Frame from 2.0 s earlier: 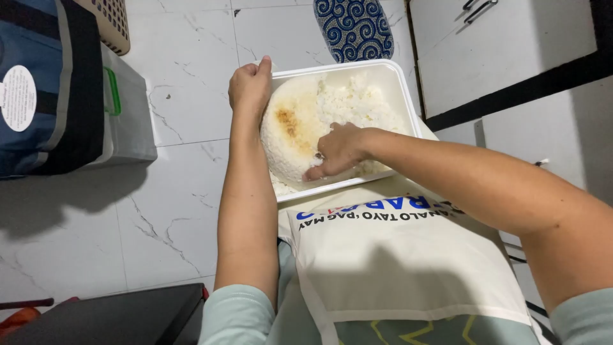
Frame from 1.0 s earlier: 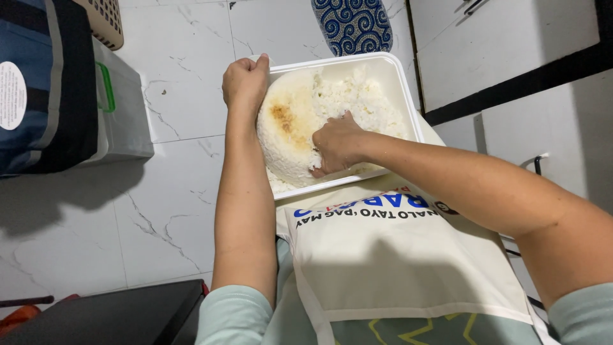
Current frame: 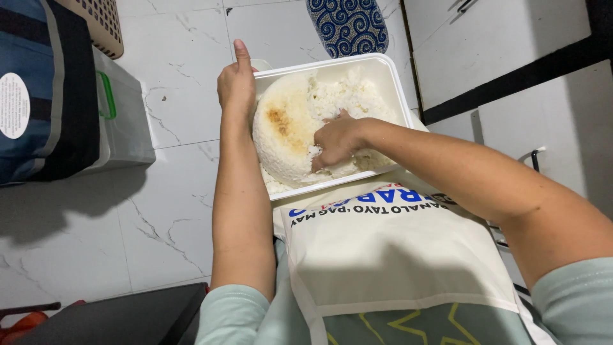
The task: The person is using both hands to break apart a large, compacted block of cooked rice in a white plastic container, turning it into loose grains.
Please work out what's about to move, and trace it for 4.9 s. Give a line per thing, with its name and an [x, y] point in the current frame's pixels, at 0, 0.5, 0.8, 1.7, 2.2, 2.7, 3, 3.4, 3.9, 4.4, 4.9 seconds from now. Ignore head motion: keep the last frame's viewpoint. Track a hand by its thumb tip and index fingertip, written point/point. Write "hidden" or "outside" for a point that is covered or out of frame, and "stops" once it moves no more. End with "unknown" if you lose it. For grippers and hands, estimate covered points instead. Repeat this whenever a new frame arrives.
left hand: [236, 42]/[258, 76] [236, 40]/[256, 79] [234, 41]/[253, 79] [244, 45]/[254, 75] [244, 48]/[253, 75] [246, 51]/[253, 78] [246, 55]/[253, 82] [246, 58]/[254, 83] [250, 60]/[252, 86] [254, 65]/[256, 85] [260, 67]/[262, 92]
right hand: [317, 167]/[334, 160] [326, 168]/[326, 155] [330, 163]/[323, 151] [329, 149]/[310, 119] [333, 137]/[316, 119] [338, 135]/[324, 105] [344, 137]/[334, 125] [338, 147]/[334, 126] [322, 129]/[327, 120] [340, 135]/[324, 112] [340, 136]/[336, 124]

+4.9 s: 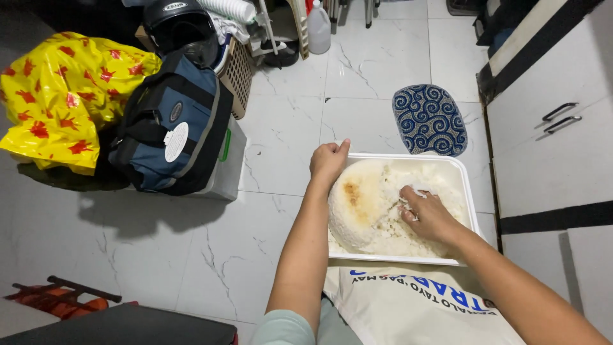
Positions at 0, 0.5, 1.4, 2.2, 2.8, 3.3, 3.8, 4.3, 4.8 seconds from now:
white plastic container: [400, 208] [400, 210] [402, 210] [400, 209] [401, 208] [396, 206] [392, 198] stops
block of cooked rice: [385, 207] [384, 208] [386, 208] [384, 207] [386, 207] [383, 205] [377, 199] stops
left hand: [349, 143]/[344, 161] [350, 147]/[345, 163] [350, 147]/[345, 163] [350, 147]/[345, 162] [350, 147]/[346, 159] [345, 144]/[340, 154] [341, 134]/[332, 153] [341, 130]/[336, 152] [340, 133]/[331, 155]
right hand: [404, 212]/[402, 201] [386, 199]/[396, 194] [395, 219]/[401, 218] [410, 223]/[407, 215] [390, 252]/[401, 227] [381, 250]/[394, 226] [378, 242]/[389, 218] [381, 241]/[391, 225] [391, 238]/[386, 228]

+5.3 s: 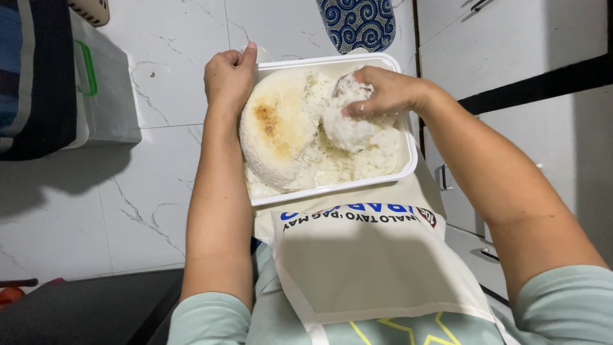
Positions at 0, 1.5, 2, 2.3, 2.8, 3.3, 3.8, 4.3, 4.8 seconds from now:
white plastic container: [328, 128] [326, 127] [328, 124] [330, 126] [327, 128] [327, 128] [329, 130] [340, 133] [345, 135]
block of cooked rice: [311, 129] [311, 129] [312, 127] [314, 127] [312, 131] [312, 130] [314, 133] [322, 134] [327, 135]
left hand: [251, 46]/[246, 79] [251, 48]/[244, 78] [250, 47]/[245, 77] [253, 51]/[251, 74] [252, 53]/[250, 75] [251, 54]/[250, 76] [254, 56]/[253, 76] [270, 62]/[268, 79] [275, 65]/[273, 82]
right hand: [348, 117]/[354, 87] [345, 155]/[320, 113] [334, 165]/[332, 141] [335, 159]/[327, 142] [322, 136]/[324, 124] [326, 134]/[339, 132] [351, 137]/[329, 99] [362, 146]/[341, 119] [365, 165]/[355, 151]

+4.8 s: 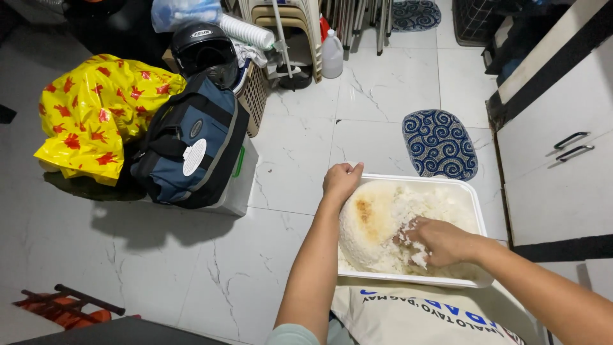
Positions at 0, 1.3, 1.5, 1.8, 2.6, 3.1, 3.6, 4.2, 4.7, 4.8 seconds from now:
right hand: [429, 261]/[419, 246] [398, 267]/[404, 248] [398, 265]/[403, 249] [406, 259]/[407, 252] [401, 258]/[414, 246] [401, 255]/[409, 239] [425, 245]/[416, 238] [431, 261]/[412, 247] [420, 273]/[393, 252] [420, 272]/[394, 250]

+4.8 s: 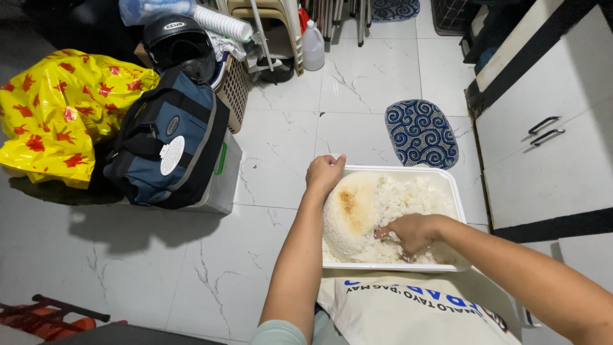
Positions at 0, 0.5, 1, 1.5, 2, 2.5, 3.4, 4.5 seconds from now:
white plastic container: [394, 218] [397, 217] [397, 217] [392, 218] [387, 218] [383, 213] stops
left hand: [343, 158]/[339, 170] [344, 158]/[340, 170] [344, 157]/[340, 171] [342, 159]/[338, 169] [334, 156]/[329, 166] [333, 151]/[327, 166] stops
right hand: [408, 260]/[382, 239] [397, 258]/[388, 245] [402, 257]/[390, 246] [394, 247]/[386, 240] [389, 237]/[389, 225] [386, 212]/[394, 218] [414, 234]/[391, 196] [372, 223]/[367, 209]

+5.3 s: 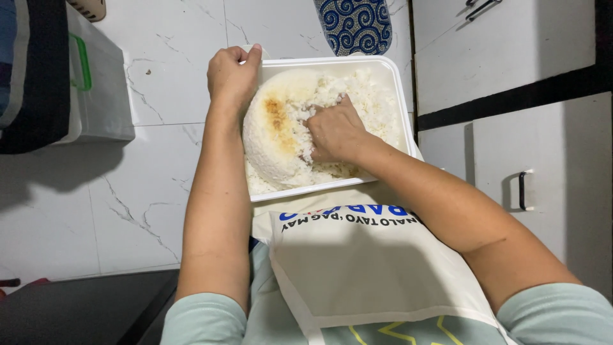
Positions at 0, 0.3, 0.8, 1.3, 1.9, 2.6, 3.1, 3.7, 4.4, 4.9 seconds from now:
left hand: [254, 49]/[250, 74] [254, 50]/[249, 76] [255, 51]/[248, 73] [252, 51]/[247, 75] [250, 54]/[251, 74] [250, 57]/[251, 75] [253, 57]/[252, 75] [256, 55]/[251, 73] [247, 57]/[249, 71] [248, 61]/[253, 69]
right hand: [320, 149]/[322, 139] [321, 162]/[316, 137] [337, 167]/[308, 146] [329, 167]/[307, 148] [328, 149]/[310, 133] [335, 135]/[330, 103] [343, 142]/[332, 133] [339, 158]/[312, 142] [318, 165]/[303, 148] [327, 149]/[324, 134]

